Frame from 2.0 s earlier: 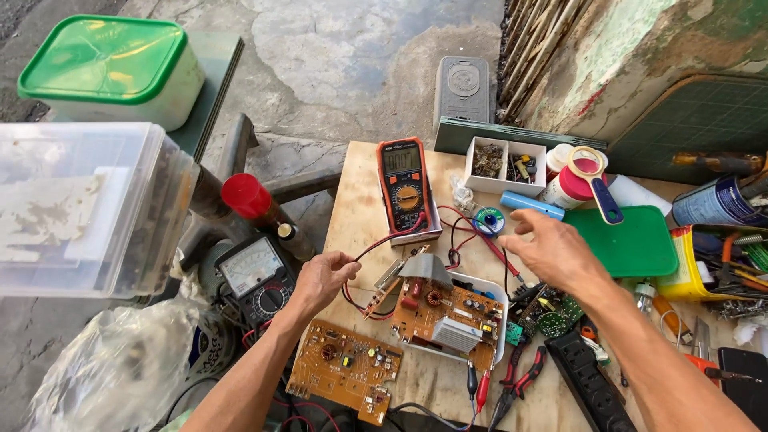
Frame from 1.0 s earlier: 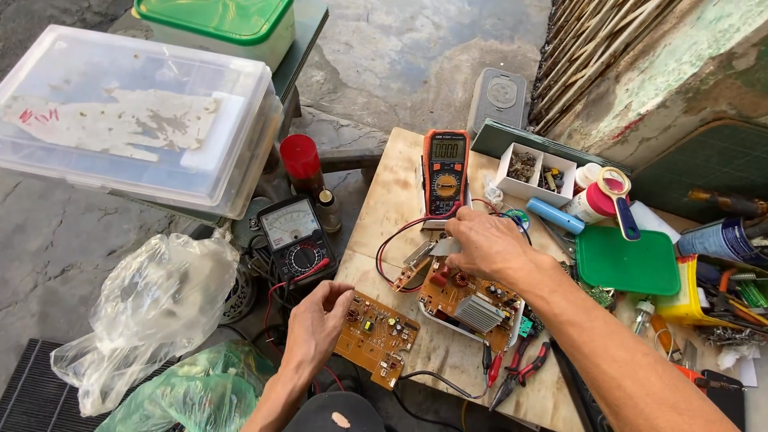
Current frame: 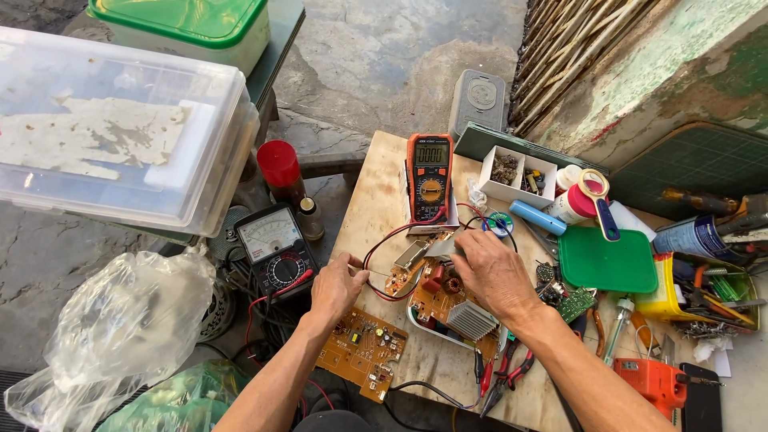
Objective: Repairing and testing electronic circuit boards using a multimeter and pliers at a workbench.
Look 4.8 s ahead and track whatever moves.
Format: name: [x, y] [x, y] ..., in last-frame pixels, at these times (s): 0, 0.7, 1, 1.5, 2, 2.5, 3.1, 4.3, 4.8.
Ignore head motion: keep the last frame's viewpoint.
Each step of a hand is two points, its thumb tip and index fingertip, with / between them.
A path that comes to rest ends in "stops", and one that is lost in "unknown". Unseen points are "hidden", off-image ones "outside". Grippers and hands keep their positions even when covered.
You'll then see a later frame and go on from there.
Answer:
red multimeter probe with lead: [367, 264] [366, 267] [367, 259] [395, 232] [508, 255] [509, 254] outside outside outside
black multimeter probe with lead: [371, 283] [371, 284] [374, 286] [399, 232] [436, 192] [489, 180] [719, 172] outside outside
left hand: [366, 274]/[359, 267] [366, 282]/[362, 281] [380, 300]/[377, 280] [392, 253]/[390, 255] [417, 199]/[424, 192] [418, 186]/[428, 176] [332, 179]/[341, 174] unknown
right hand: [452, 256]/[456, 252] [451, 250]/[454, 245] [464, 252]/[461, 243] [492, 263]/[485, 251] [455, 263]/[442, 259] [561, 174]/[561, 168] outside outside outside

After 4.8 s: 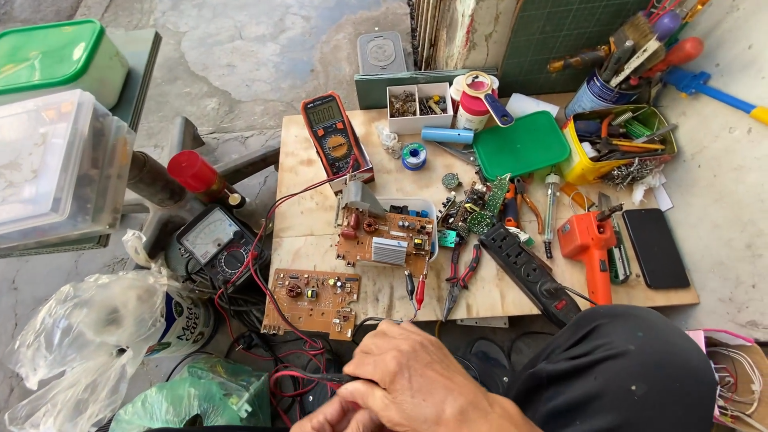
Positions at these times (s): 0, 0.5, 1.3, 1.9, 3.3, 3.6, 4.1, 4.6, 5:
red multimeter probe with lead: [288, 377] [305, 313] [376, 274] [364, 285] [372, 287] [371, 286] [376, 283] [381, 282] [383, 282]
black multimeter probe with lead: [331, 378] [495, 321] [478, 264] [456, 260] [449, 281] stops
right hand: [347, 386]/[357, 379] [492, 322]/[485, 315] [481, 277]/[478, 268] [464, 273]/[465, 259] [468, 285]/[462, 279] stops

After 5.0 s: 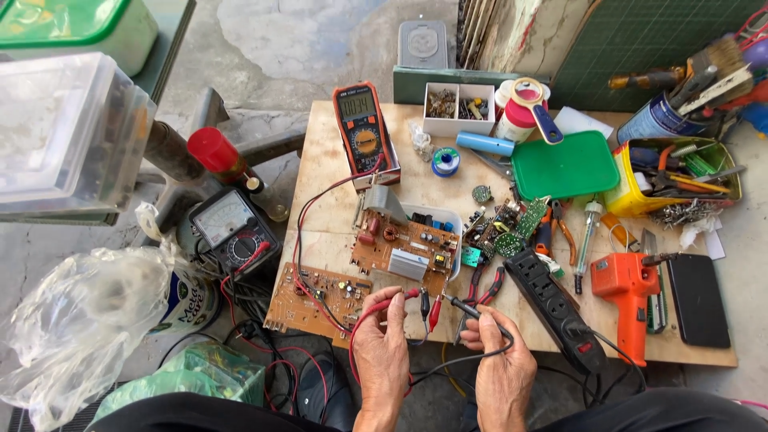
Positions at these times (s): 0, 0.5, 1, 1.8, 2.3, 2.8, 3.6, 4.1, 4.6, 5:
red multimeter probe with lead: [395, 301] [395, 300] [395, 299] [393, 300] [395, 301] [398, 302] [400, 305] [403, 310] stops
left hand: [398, 299]/[402, 292] [397, 298]/[403, 293] [396, 298]/[403, 294] [395, 299]/[401, 293] [397, 299]/[403, 294] [404, 301]/[410, 295] [411, 302]/[416, 294] [419, 303]/[422, 293] stops

